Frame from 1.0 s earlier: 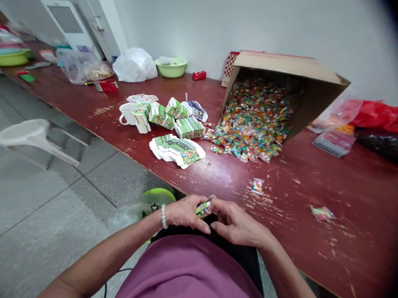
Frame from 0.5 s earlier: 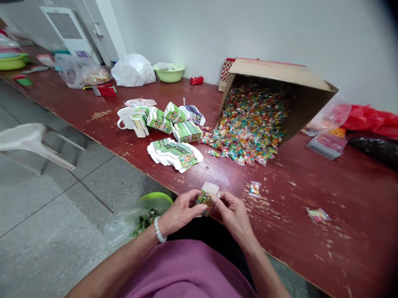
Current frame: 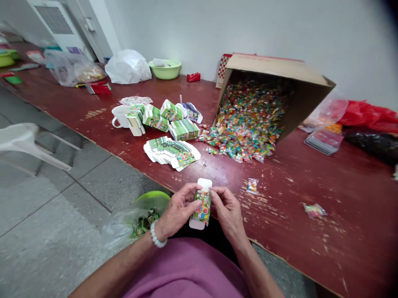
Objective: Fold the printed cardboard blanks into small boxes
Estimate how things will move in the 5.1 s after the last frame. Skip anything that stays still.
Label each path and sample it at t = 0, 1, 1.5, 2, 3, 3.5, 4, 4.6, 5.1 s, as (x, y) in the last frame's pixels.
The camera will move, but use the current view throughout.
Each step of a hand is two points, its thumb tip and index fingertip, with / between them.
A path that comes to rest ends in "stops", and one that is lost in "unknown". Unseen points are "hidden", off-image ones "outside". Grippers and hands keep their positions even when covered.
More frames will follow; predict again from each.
green printed cardboard box: (201, 206) (196, 217) (198, 215) (197, 219) (188, 214) (188, 211) (177, 204) (168, 209) (173, 215)
small clear packet of colourful candy: (252, 185) (252, 185) (252, 185) (252, 185) (207, 199) hidden hidden hidden hidden
left hand: (203, 202)/(203, 190) (199, 190)/(213, 200) (201, 192)/(213, 212) (203, 194)/(209, 190) (194, 217)/(196, 209) (189, 189)/(201, 198) (185, 188)/(192, 180) (179, 191)/(187, 185) (176, 186)/(196, 195)
right hand: (211, 193)/(209, 193) (204, 200)/(202, 202) (204, 196)/(206, 200) (204, 205)/(200, 206) (214, 194)/(217, 191) (204, 203)/(202, 201) (187, 200)/(188, 188) (175, 198)/(174, 199) (177, 200)/(178, 203)

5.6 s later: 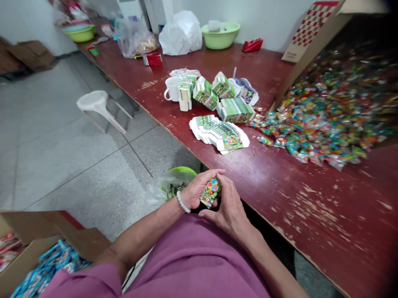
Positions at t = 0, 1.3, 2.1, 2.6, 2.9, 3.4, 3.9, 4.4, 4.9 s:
green printed cardboard box: (232, 138) (234, 139) (243, 190) (243, 188) (245, 188) (246, 188) (241, 186) (236, 194) (230, 198)
left hand: (219, 173)/(226, 174) (235, 143)/(233, 141) (255, 208)/(255, 215) (253, 208)/(249, 209) (252, 211)/(257, 209) (256, 210)/(256, 207) (252, 206)/(251, 205) (241, 214)/(245, 208) (234, 233)/(237, 212)
right hand: (203, 205)/(215, 176) (236, 180)/(238, 168) (260, 180)/(252, 169) (256, 191)/(255, 180) (252, 194)/(250, 182) (257, 193)/(255, 182) (248, 192)/(249, 181) (241, 195)/(243, 195) (235, 206)/(233, 195)

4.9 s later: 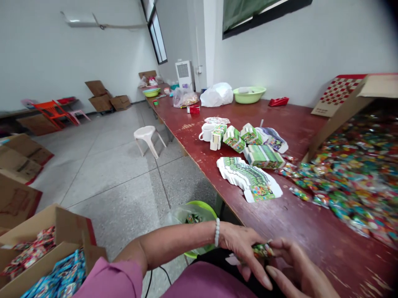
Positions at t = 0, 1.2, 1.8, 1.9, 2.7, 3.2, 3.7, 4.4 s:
green printed cardboard box: (261, 252) (273, 252) (274, 254) (269, 254) (272, 257) (271, 256) (269, 266) (232, 251)
small clear packet of colourful candy: (299, 194) (299, 194) (299, 194) (299, 194) (299, 194) (299, 194) (299, 194) (318, 217)
left hand: outside/(269, 276) (283, 245)/(280, 235) (284, 232)/(280, 228) (276, 224)/(286, 232) (287, 237)/(291, 234) (287, 236)/(290, 231) (287, 241)/(284, 230) (239, 264)/(239, 255)
right hand: (267, 263)/(264, 249) (288, 240)/(282, 243) (294, 243)/(289, 245) (290, 246)/(283, 245) (290, 241)/(289, 249) (290, 242)/(289, 251) (282, 236)/(274, 240) (324, 211)/(316, 200)

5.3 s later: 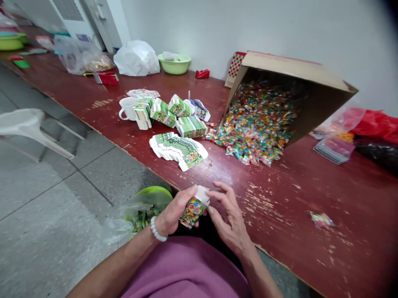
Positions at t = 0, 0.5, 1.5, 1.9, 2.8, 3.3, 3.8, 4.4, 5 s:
green printed cardboard box: (193, 209) (189, 211) (188, 213) (182, 210) hidden hidden hidden hidden hidden
green printed cardboard box: (193, 155) (193, 155) (193, 155) (193, 155) (193, 155) (194, 157) (196, 156) (193, 203) (193, 197)
left hand: (198, 186)/(206, 198) (195, 190)/(200, 186) (191, 184)/(206, 191) (190, 192)/(199, 186) (159, 181)/(160, 175) (191, 164)/(187, 157) (191, 164)/(188, 162) (201, 205)/(207, 206) (201, 197)/(211, 191)
right hand: (210, 207)/(205, 197) (201, 205)/(197, 204) (193, 199)/(195, 202) (182, 217)/(186, 196) (191, 195)/(194, 181) (198, 189)/(197, 182) (210, 160)/(212, 156) (204, 180)/(201, 175) (204, 192)/(208, 176)

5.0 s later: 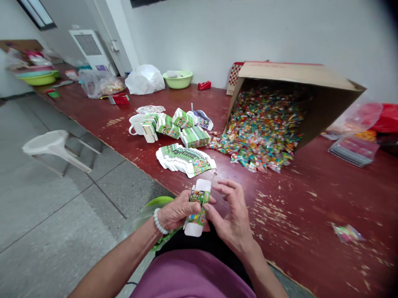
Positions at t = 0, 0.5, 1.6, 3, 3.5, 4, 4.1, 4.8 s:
green printed cardboard box: (197, 209) (199, 211) (205, 200) (210, 205) (209, 206) (203, 222) stops
left hand: (204, 209)/(215, 202) (208, 215)/(209, 221) (214, 209)/(216, 211) (212, 204)/(215, 208) (208, 206)/(204, 184) (206, 203)/(209, 204) (206, 202)/(209, 204) (205, 200)/(211, 198)
right hand: (208, 204)/(211, 187) (210, 213)/(208, 213) (207, 202)/(205, 191) (214, 201)/(211, 198) (213, 204)/(217, 191) (215, 205)/(215, 212) (214, 204)/(214, 212) (213, 205)/(213, 207)

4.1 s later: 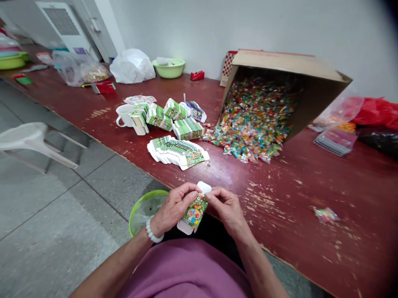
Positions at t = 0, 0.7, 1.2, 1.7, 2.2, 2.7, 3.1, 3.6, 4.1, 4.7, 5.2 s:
green printed cardboard box: (195, 211) (195, 212) (197, 214) (197, 212) (198, 198) (193, 190) (199, 193) (210, 222) (203, 214) (200, 207) (197, 210)
small clear packet of colourful candy: hidden hidden hidden hidden hidden (252, 157) (232, 176) (219, 187) (213, 197) hidden hidden
left hand: (198, 193)/(201, 195) (198, 191)/(204, 189) (199, 189)/(215, 198) (200, 190)/(212, 193) (204, 180)/(204, 178) (201, 180)/(195, 174) (203, 188)/(198, 180) (216, 220)/(220, 212) (212, 216)/(215, 203) (200, 187)/(211, 197) (203, 191)/(207, 190)
right hand: (207, 195)/(207, 202) (205, 195)/(206, 197) (204, 195)/(202, 196) (205, 200)/(204, 205) (242, 157)/(244, 149) (248, 156)/(248, 155) (239, 172)/(241, 172) (224, 184)/(226, 183) (221, 194)/(221, 192) (218, 198)/(215, 196) (205, 200)/(206, 192)

